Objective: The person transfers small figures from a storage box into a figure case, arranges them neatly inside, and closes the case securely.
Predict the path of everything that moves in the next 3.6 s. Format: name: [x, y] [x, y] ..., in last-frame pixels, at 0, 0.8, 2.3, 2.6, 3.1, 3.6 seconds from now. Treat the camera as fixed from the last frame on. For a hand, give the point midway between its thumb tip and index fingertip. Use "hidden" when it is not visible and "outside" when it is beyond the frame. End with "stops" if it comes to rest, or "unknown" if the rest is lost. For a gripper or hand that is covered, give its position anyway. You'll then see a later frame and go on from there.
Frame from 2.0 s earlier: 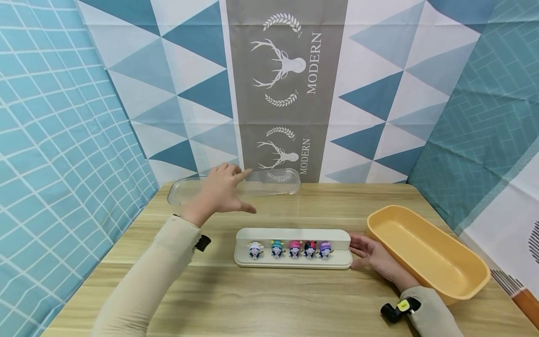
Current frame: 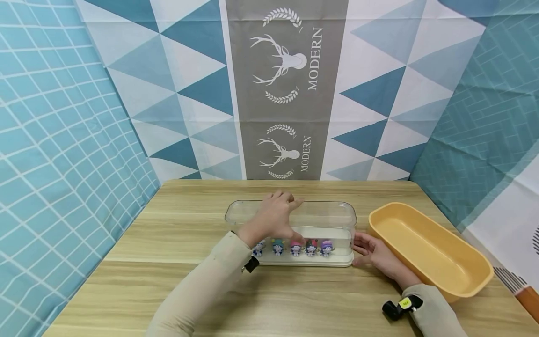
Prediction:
left hand: [301, 222] [304, 224] [306, 231] stops

